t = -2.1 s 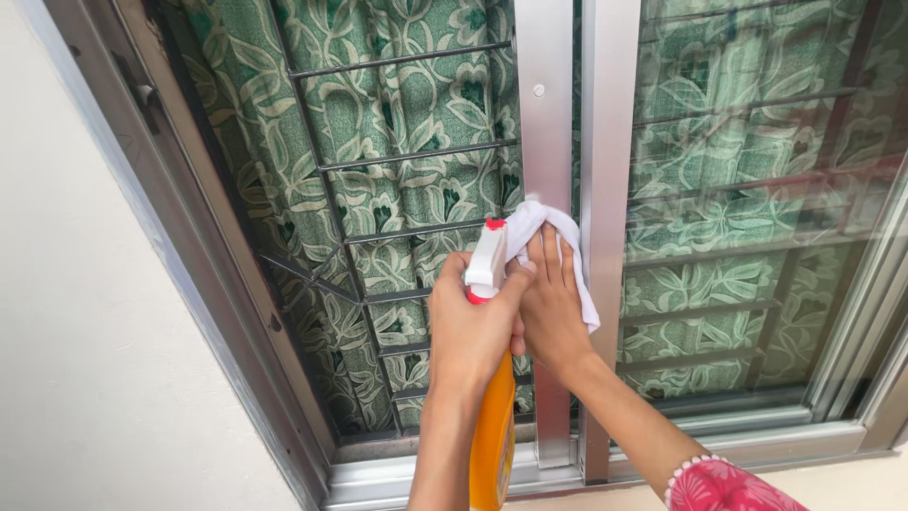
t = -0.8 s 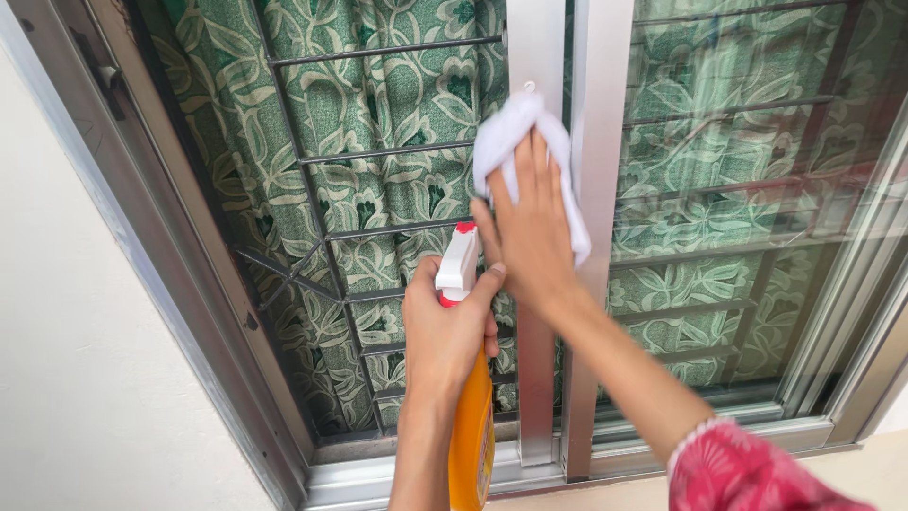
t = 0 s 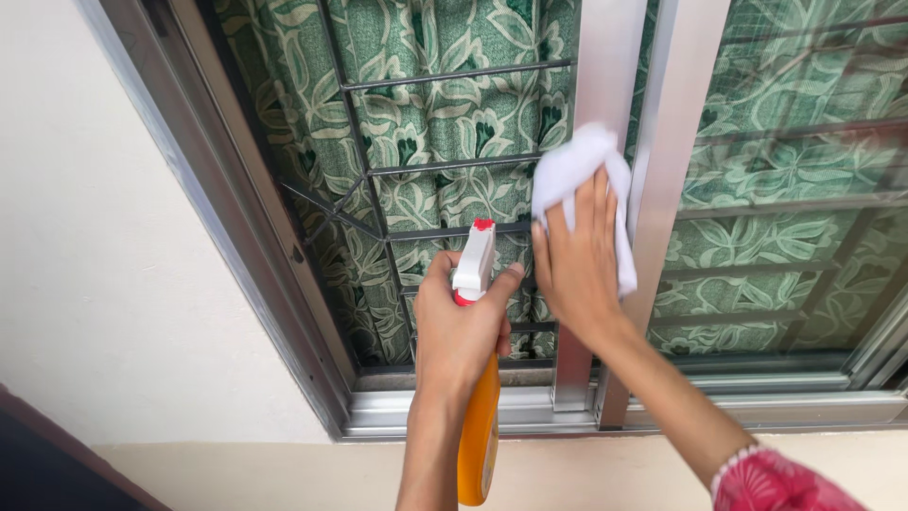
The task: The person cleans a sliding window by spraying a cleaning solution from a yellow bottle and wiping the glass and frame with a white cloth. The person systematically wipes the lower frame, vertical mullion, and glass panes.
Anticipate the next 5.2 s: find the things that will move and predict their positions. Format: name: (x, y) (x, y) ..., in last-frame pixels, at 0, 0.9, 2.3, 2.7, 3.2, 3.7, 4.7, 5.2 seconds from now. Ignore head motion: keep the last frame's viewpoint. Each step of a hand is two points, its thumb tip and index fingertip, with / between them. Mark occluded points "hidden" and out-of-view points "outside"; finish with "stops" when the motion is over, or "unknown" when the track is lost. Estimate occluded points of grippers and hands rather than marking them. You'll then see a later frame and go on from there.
yellow spray bottle: (482, 372) (484, 407) (461, 440) (463, 436) (467, 414) (431, 412) (391, 417) (332, 435)
white cloth: (585, 196) (579, 177) (573, 345) (571, 239) (587, 273) (572, 271) (510, 290) (410, 310)
aluminium-framed sliding glass window panel: (752, 192) (752, 192) (752, 192) (752, 192) (752, 192) (706, 201) (620, 211) (476, 231)
left hand: (518, 268)/(489, 272) (514, 306)/(488, 312) (487, 326)/(463, 328) (493, 325)/(466, 331) (509, 307)/(485, 312) (465, 313)/(445, 317) (425, 322)/(407, 321) (352, 332)/(341, 339)
right hand: (538, 230)/(550, 183) (534, 213)/(543, 166) (567, 391)/(538, 347) (546, 286)/(535, 246) (579, 321)/(562, 272) (572, 281)/(583, 251) (503, 289)/(517, 267) (409, 313)/(409, 292)

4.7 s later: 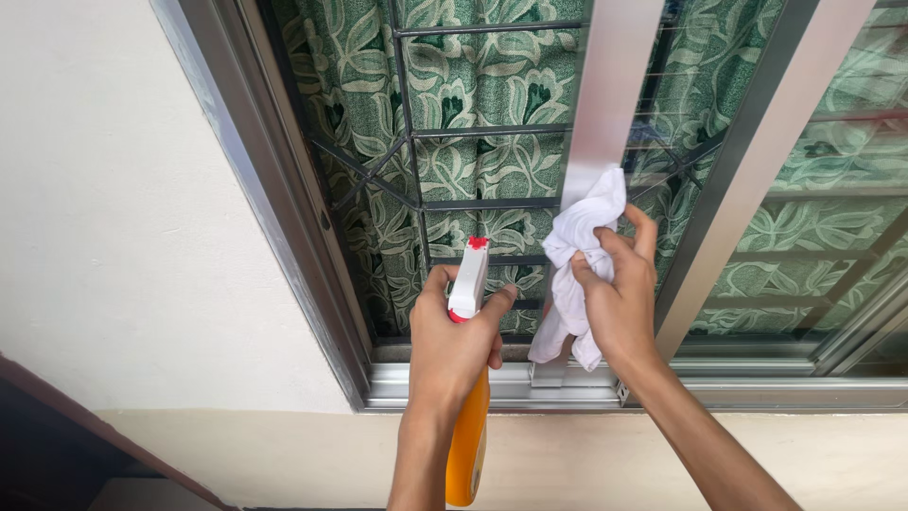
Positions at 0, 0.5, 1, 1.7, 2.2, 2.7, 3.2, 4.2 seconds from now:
yellow spray bottle: (472, 383) (411, 398) (347, 399) (335, 389) (357, 367) (352, 359) (344, 359) (347, 349)
white cloth: (582, 260) (475, 274) (436, 275) (419, 279) (460, 272) (467, 224) (423, 250) (430, 253)
aluminium-framed sliding glass window panel: (752, 182) (593, 193) (482, 192) stops
left hand: (512, 288)/(485, 286) (432, 293)/(414, 300) (369, 297)/(352, 310) (365, 293)/(348, 302) (387, 277)/(368, 281) (380, 267)/(360, 269) (374, 266)/(356, 268) (374, 259)/(360, 263)
right hand: (576, 258)/(589, 236) (475, 277)/(473, 255) (448, 285)/(432, 253) (426, 280)/(425, 253) (464, 273)/(473, 253) (465, 237)/(478, 207) (414, 292)/(391, 255) (419, 287)/(386, 262)

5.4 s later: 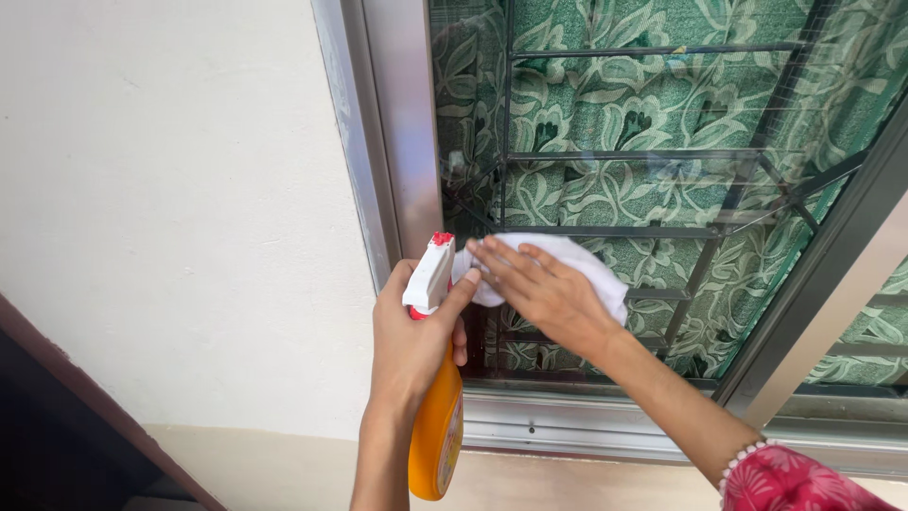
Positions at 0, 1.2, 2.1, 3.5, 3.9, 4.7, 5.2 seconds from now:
yellow spray bottle: (440, 376) (444, 365) (441, 361) (459, 370) (477, 362) (513, 365) (597, 375)
white cloth: (546, 270) (514, 194) (511, 168) (580, 357) (622, 176) (647, 254) (667, 339)
left hand: (476, 272)/(452, 283) (474, 270)/(450, 277) (473, 264)/(439, 269) (497, 282)/(482, 283) (515, 273)/(498, 275) (551, 275)/(532, 278) (636, 284)/(611, 286)
right hand: (519, 288)/(482, 255) (487, 213)/(451, 172) (493, 194)/(461, 144) (573, 377)/(530, 350) (611, 213)/(586, 163) (635, 281)/(607, 240) (650, 361)/(617, 330)

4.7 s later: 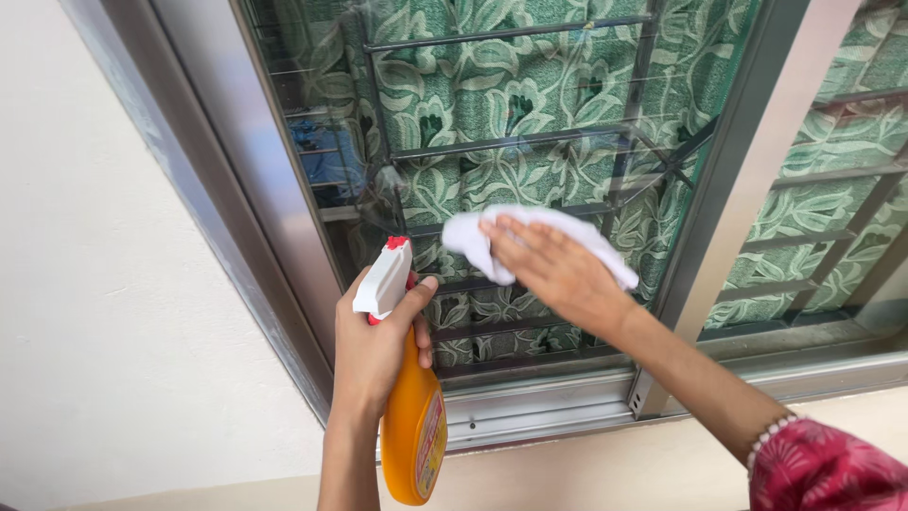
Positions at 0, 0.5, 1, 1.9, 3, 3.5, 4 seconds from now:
yellow spray bottle: (411, 376) (489, 369) (552, 376) (641, 376) (682, 358) (672, 361) (642, 362)
white cloth: (532, 243) (570, 316) (622, 208) (670, 237) (740, 158) (671, 301) (729, 127)
left hand: (433, 282)/(420, 287) (510, 275)/(492, 281) (563, 279)/(546, 284) (652, 276)/(628, 278) (688, 258)/(663, 262) (677, 262)/(653, 268) (644, 270)/(623, 277)
right hand: (528, 269)/(493, 236) (560, 340)/(524, 317) (614, 234)/(583, 191) (664, 263)/(634, 222) (730, 179)/(761, 119) (669, 332)/(661, 304) (716, 153)/(709, 109)

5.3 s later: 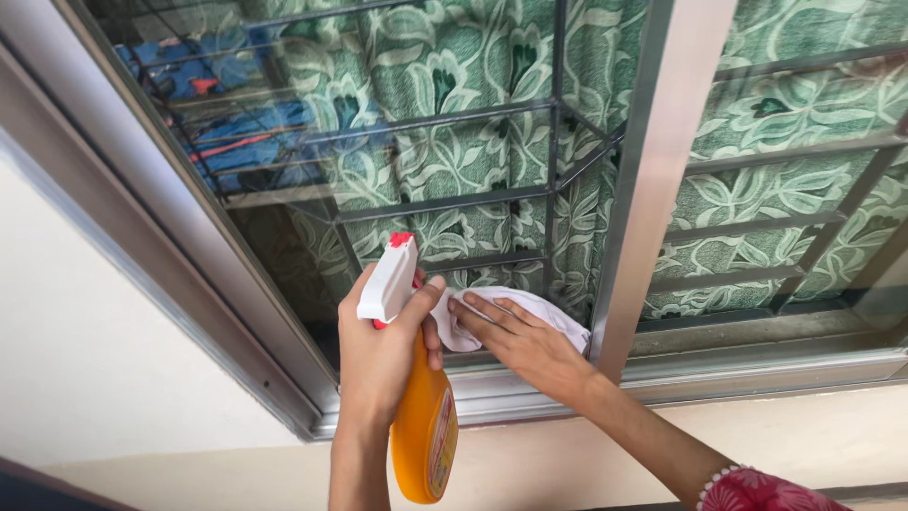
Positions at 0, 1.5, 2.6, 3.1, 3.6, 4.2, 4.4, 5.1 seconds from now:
yellow spray bottle: (420, 375) (364, 369) (249, 365) (188, 372) (133, 385) (138, 389) (130, 391) (126, 385)
white cloth: (508, 318) (459, 152) (393, 213) (380, 249) (349, 284) (270, 169) (329, 274) (225, 145)
left hand: (439, 283)/(429, 282) (372, 269)/(358, 268) (272, 266)/(259, 271) (215, 273)/(208, 278) (157, 280)/(151, 289) (161, 282)/(159, 285) (148, 281)/(150, 278) (140, 278)/(141, 282)
right hand: (503, 339)/(465, 311) (465, 188)/(420, 145) (411, 255)/(357, 216) (397, 283)/(348, 244) (360, 311)/(315, 279) (296, 212)/(214, 163) (319, 300)/(273, 269) (259, 181)/(169, 141)

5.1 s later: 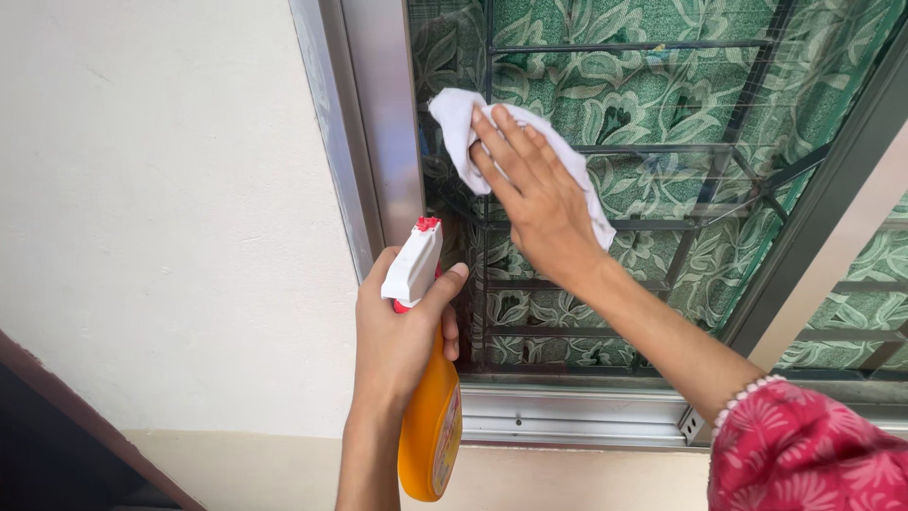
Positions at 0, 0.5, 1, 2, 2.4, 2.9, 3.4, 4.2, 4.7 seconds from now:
yellow spray bottle: (431, 366) (426, 377) (420, 376) (440, 370) (457, 368) (473, 368) (494, 380) (486, 380) (473, 369)
white cloth: (514, 159) (521, 355) (475, 195) (528, 212) (548, 382) (574, 191) (567, 333) (602, 354) (729, 282)
left hand: (463, 267)/(443, 271) (454, 278)/(435, 286) (447, 279)/(426, 288) (471, 277)/(451, 277) (490, 275)/(471, 281) (513, 274)/(492, 277) (538, 282)/(518, 285) (529, 285)/(507, 287) (511, 276)/(491, 280)
right hand: (522, 195)/(475, 148) (505, 371)/(464, 347) (471, 233)/(438, 181) (530, 255)/(497, 221) (541, 400)/(502, 367) (585, 242)/(546, 195) (578, 354)/(538, 315) (628, 381)/(582, 341) (691, 267)/(755, 256)

